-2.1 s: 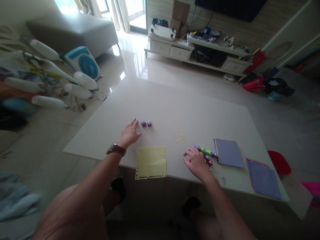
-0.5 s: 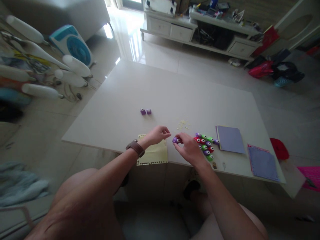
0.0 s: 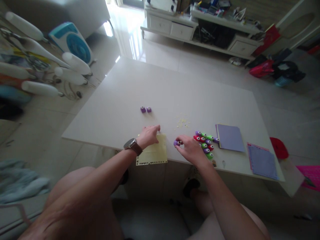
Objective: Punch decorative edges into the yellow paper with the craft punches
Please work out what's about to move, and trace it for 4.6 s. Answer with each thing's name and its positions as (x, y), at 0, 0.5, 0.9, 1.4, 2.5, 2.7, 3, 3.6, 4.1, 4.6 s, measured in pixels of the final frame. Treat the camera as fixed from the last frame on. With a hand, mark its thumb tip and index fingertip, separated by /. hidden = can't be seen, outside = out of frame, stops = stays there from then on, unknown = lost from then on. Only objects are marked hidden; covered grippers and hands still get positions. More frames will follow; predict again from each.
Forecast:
yellow paper sheet: (153, 150) (154, 150) (153, 154) (154, 154) (156, 151) (156, 150) (157, 143) (158, 146) stops
purple craft punch: (177, 143) (175, 146) (174, 147) (172, 148) stops
left hand: (157, 142)/(159, 132) (158, 140)/(160, 138) (159, 143)/(161, 139) (159, 143)/(162, 139) (161, 141)/(163, 137) (162, 140)/(166, 136) (166, 144)/(167, 140) (166, 149)/(166, 143) stops
right hand: (177, 145)/(176, 144) (176, 148)/(175, 148) (177, 148)/(174, 149) (175, 149)/(171, 149) (173, 149)/(169, 149) (172, 148)/(169, 149) (173, 147)/(171, 148) (173, 147)/(171, 149) (172, 148)/(171, 149) (171, 147)/(173, 146)

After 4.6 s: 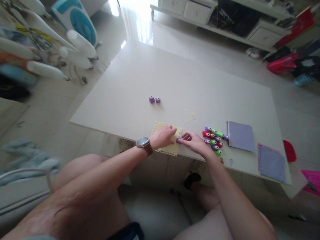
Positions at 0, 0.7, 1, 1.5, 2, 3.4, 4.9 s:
purple craft punch: (179, 141) (181, 142) (181, 142) (182, 142) (191, 142) (201, 141) (201, 141)
left hand: (174, 143)/(173, 136) (182, 141)/(174, 136) (181, 141)/(174, 134) (176, 144)/(174, 133) (172, 144)/(174, 133) (172, 143)/(173, 134) (159, 116)/(160, 110)
right hand: (179, 140)/(181, 140) (178, 141)/(184, 139) (177, 141)/(185, 139) (179, 141)/(183, 140) (187, 143)/(188, 139) (189, 140)/(190, 129) (189, 144)/(184, 141)

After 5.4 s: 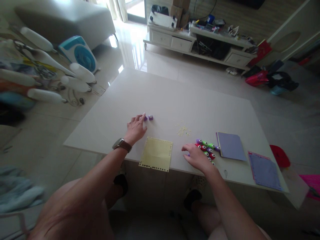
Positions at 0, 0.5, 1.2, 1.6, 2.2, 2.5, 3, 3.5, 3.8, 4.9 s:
purple craft punch: (145, 118) (145, 126) (175, 142) (182, 140) (182, 142) (178, 147) (175, 154) (175, 155) stops
left hand: (145, 126)/(147, 115) (147, 128)/(149, 126) (176, 145)/(180, 139) (173, 148)/(175, 136) (160, 149)/(162, 142) (159, 148)/(160, 146) (158, 149)/(161, 144) (159, 149)/(163, 143) (160, 149)/(163, 143) (165, 159)/(164, 153)
right hand: (187, 154)/(182, 153) (184, 153)/(181, 151) (174, 144)/(176, 141) (184, 136)/(182, 136) (182, 138)/(183, 138) (176, 149)/(178, 148) (176, 156)/(176, 155) (177, 156)/(175, 156) (176, 156)/(174, 157) (173, 156)/(173, 155)

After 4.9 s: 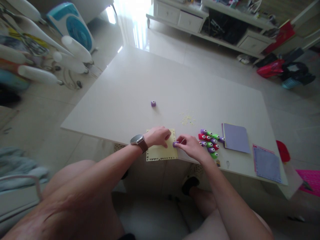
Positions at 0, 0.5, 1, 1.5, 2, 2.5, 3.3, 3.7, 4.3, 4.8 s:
yellow paper sheet: (162, 145) (161, 146) (161, 146) (161, 146) (161, 146) (160, 146) (161, 146) (161, 145) (157, 141) (157, 140)
purple craft punch: (175, 145) (176, 145) (176, 145) (177, 145) (181, 144) (187, 139) (185, 144) (191, 141) stops
left hand: (167, 147)/(166, 141) (178, 146)/(167, 142) (177, 145)/(168, 141) (178, 146)/(169, 139) (167, 147)/(167, 140) (167, 147)/(167, 140) (166, 147)/(166, 140) (166, 147)/(166, 140) (163, 137)/(163, 132) (152, 114)/(156, 104)
right hand: (176, 144)/(176, 144) (175, 145)/(176, 143) (174, 145)/(177, 141) (174, 146)/(177, 141) (180, 145)/(182, 141) (185, 140)/(184, 139) (185, 147)/(179, 148) (187, 136)/(185, 130) (192, 141)/(185, 139) (186, 139)/(184, 139)

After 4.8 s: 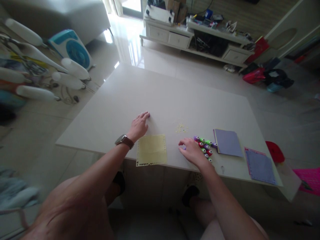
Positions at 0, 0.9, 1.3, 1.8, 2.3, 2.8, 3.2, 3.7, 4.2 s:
purple craft punch: (149, 115) (176, 140) (177, 142) (174, 148) (172, 150) stops
left hand: (147, 124)/(151, 115) (172, 143)/(177, 138) (158, 144)/(158, 135) (159, 144)/(159, 141) (159, 144)/(160, 139) stops
right hand: (181, 147)/(179, 147) (172, 142)/(173, 139) (173, 142)/(175, 141) (171, 149)/(172, 148) stops

